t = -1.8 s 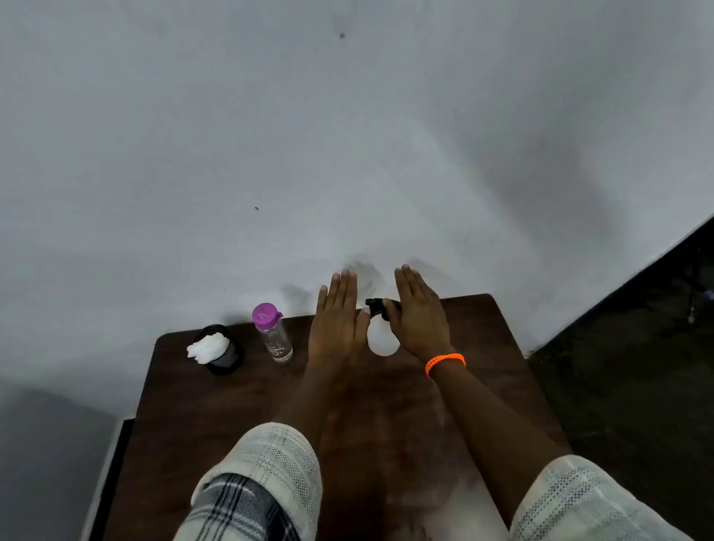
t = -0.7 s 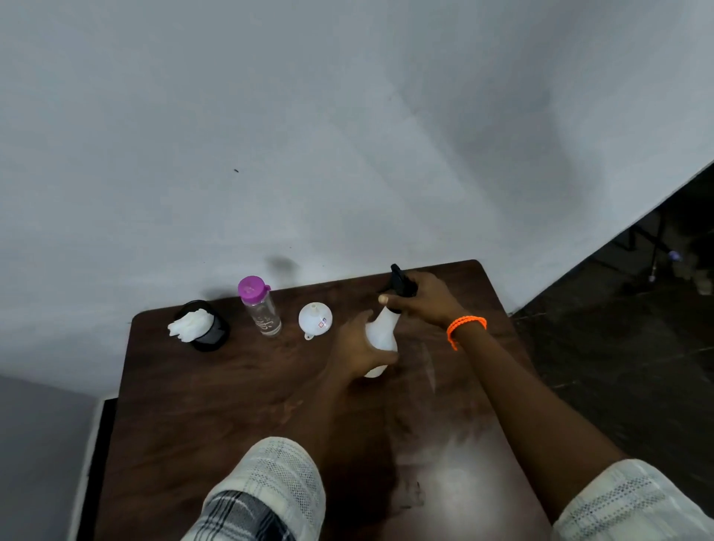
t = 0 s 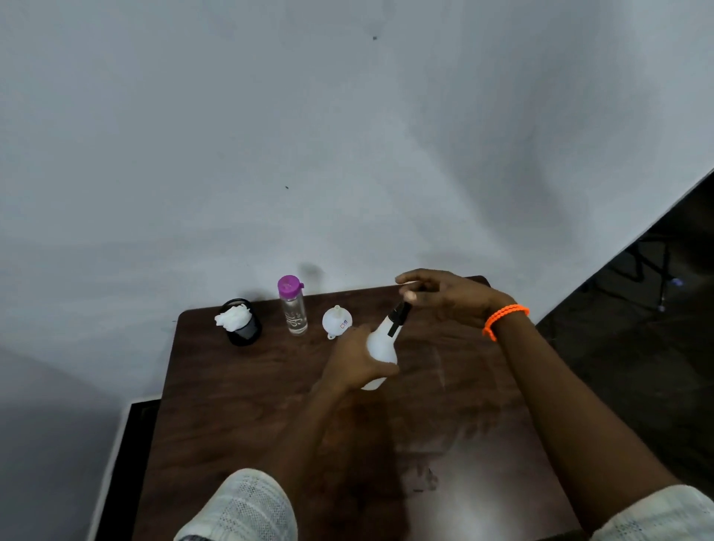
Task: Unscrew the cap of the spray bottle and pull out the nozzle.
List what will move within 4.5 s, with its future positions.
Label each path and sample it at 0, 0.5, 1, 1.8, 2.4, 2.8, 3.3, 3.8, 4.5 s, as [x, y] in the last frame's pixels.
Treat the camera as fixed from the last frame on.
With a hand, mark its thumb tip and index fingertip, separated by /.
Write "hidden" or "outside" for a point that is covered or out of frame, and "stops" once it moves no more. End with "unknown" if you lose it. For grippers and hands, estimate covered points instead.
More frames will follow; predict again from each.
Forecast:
white spray bottle body: [380, 350] [378, 364] [373, 366] [377, 368] [362, 370] [344, 366] [343, 370] [338, 361] [330, 365]
black spray nozzle with tube: [400, 312] [405, 313] [389, 305] [384, 306] [403, 270] [445, 280] [461, 289] [447, 318] [441, 321]
left hand: [401, 370]/[382, 345] [397, 385]/[380, 356] [392, 381]/[374, 353] [395, 385]/[378, 359] [383, 390]/[360, 356] [365, 381]/[338, 343] [362, 384]/[337, 352] [356, 372]/[334, 345] [351, 378]/[326, 350]
right hand: [402, 296]/[397, 289] [421, 313]/[399, 306] [377, 327]/[391, 323] [372, 333]/[378, 316] [393, 293]/[405, 285] [421, 293]/[431, 286] [436, 297]/[443, 289] [432, 320]/[436, 306] [430, 318]/[427, 314]

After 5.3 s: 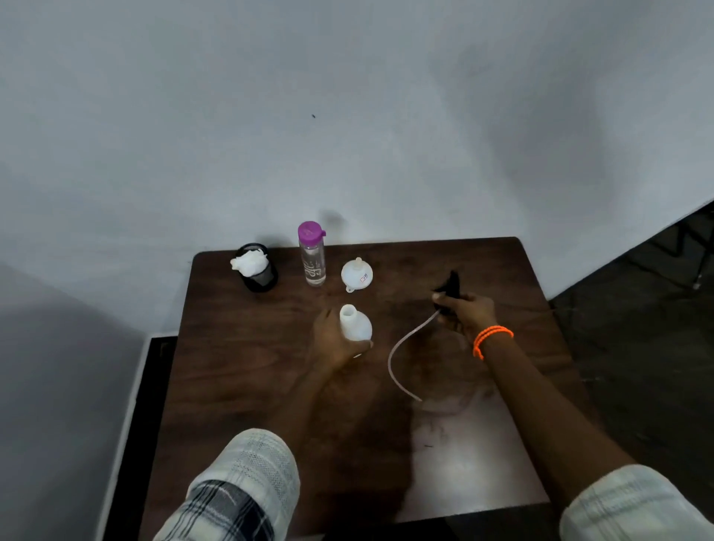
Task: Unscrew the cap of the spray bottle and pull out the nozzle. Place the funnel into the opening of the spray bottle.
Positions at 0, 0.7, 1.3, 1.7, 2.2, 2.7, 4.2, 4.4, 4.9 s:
black spray nozzle with tube: [448, 292] [401, 324] [401, 326] stops
white funnel: [357, 274] [357, 274] [357, 274] [357, 274] [359, 277] [378, 264] [361, 304] [360, 307] [357, 314]
left hand: [372, 344]/[346, 316] [379, 351]/[352, 313] [318, 343]/[320, 318] [341, 295]/[349, 283] [347, 287]/[340, 273] [359, 265]/[358, 255] [334, 298]/[324, 284] [328, 303]/[324, 286] [329, 310]/[323, 295]
right hand: [434, 299]/[440, 298] [395, 337]/[410, 326] [391, 303]/[408, 314] [376, 276]/[375, 274] [373, 256]/[369, 275] [402, 241]/[388, 266] [381, 305]/[382, 301] [381, 306]/[381, 302] [378, 316]/[378, 311]

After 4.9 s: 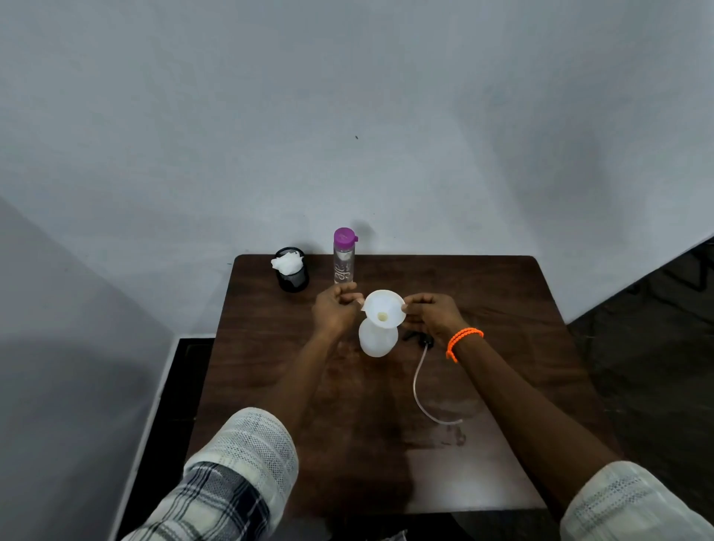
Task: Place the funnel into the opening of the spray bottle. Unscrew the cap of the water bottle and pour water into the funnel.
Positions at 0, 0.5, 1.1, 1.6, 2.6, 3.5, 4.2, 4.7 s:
clear water bottle: [344, 263] [344, 263] [344, 262] [356, 254] [417, 233] [436, 242] [431, 253] [427, 252]
purple bottle cap: [345, 236] [345, 236] [344, 237] [352, 221] [419, 154] [433, 167] [422, 184] [415, 183]
left hand: [360, 303]/[355, 290] [349, 281]/[341, 282] [350, 262]/[337, 245] [366, 240]/[355, 232] [409, 152]/[415, 143] [455, 164]/[423, 123] [446, 183]/[430, 157] [426, 199]/[413, 159]
right hand: [403, 311]/[403, 307] [410, 284]/[410, 297] [371, 268]/[373, 268] [363, 261]/[363, 247] [417, 226]/[400, 214] [422, 245]/[421, 227] [417, 259]/[417, 238] [412, 260]/[414, 239]

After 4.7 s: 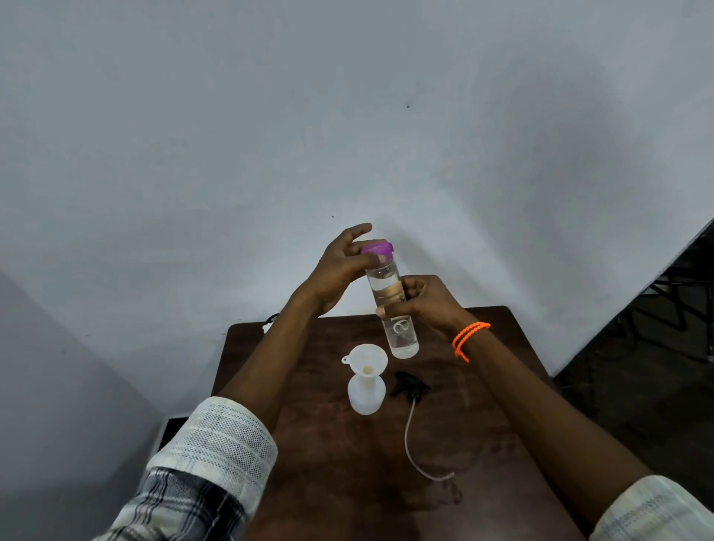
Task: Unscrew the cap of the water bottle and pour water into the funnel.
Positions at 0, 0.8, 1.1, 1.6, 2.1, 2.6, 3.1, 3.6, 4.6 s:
clear water bottle: [394, 307] [392, 304] [393, 303] [389, 303] [392, 301] [405, 322] [412, 350] stops
purple bottle cap: [377, 251] [370, 250] [368, 250] [363, 249] [355, 255] [320, 334] [330, 382] [336, 381] [337, 382]
left hand: [385, 263]/[374, 233] [384, 258]/[381, 242] [384, 265]/[371, 244] [383, 250]/[370, 241] [360, 243]/[357, 245] [321, 324]/[324, 322] [346, 356]/[343, 369] [350, 363]/[349, 368] [350, 364]/[349, 368]
right hand: [381, 314]/[382, 297] [378, 310]/[380, 293] [378, 308]/[381, 292] [375, 310]/[378, 293] [383, 313]/[384, 293] [397, 340]/[400, 322] [410, 370]/[405, 343] [411, 380]/[403, 350] [414, 366]/[407, 352]

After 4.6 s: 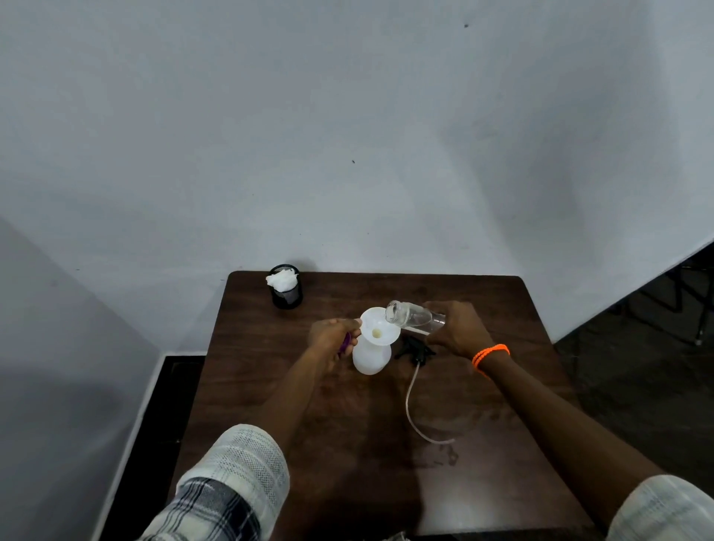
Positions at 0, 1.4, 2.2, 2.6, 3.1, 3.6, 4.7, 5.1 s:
clear water bottle: [428, 321] [437, 319] [441, 314] [443, 312] [445, 308] stops
right hand: [430, 335]/[422, 319] [440, 333]/[431, 313] [435, 328]/[435, 300] [436, 323]/[438, 296] [436, 321]/[437, 293] [439, 322]/[437, 292] [445, 324]/[438, 293] [449, 325]/[440, 292]

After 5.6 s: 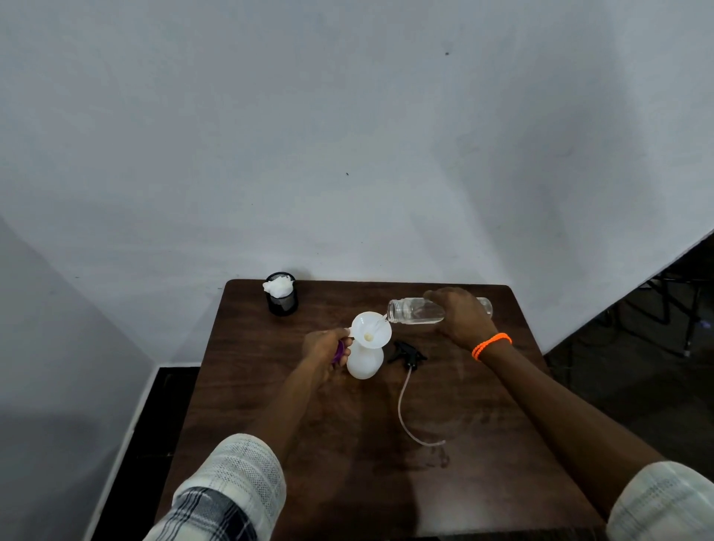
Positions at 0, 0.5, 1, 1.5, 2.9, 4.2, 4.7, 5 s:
clear water bottle: [435, 310] [434, 312] [435, 309] [435, 309] [437, 305] [434, 305] [420, 302] [413, 293]
purple bottle cap: [338, 352] [337, 354] [338, 353] [339, 353] [338, 354] [336, 354] [324, 342] [325, 282]
left hand: [349, 333]/[351, 339] [348, 334]/[351, 341] [348, 333]/[350, 341] [349, 332]/[352, 340] [350, 334]/[352, 342] [348, 334]/[351, 344] [324, 331]/[334, 334] [339, 277]/[327, 282]
right hand: [435, 326]/[426, 297] [433, 325]/[425, 299] [437, 325]/[428, 298] [438, 323]/[428, 297] [443, 321]/[430, 297] [437, 318]/[427, 295] [420, 319]/[419, 289] [404, 307]/[418, 283]

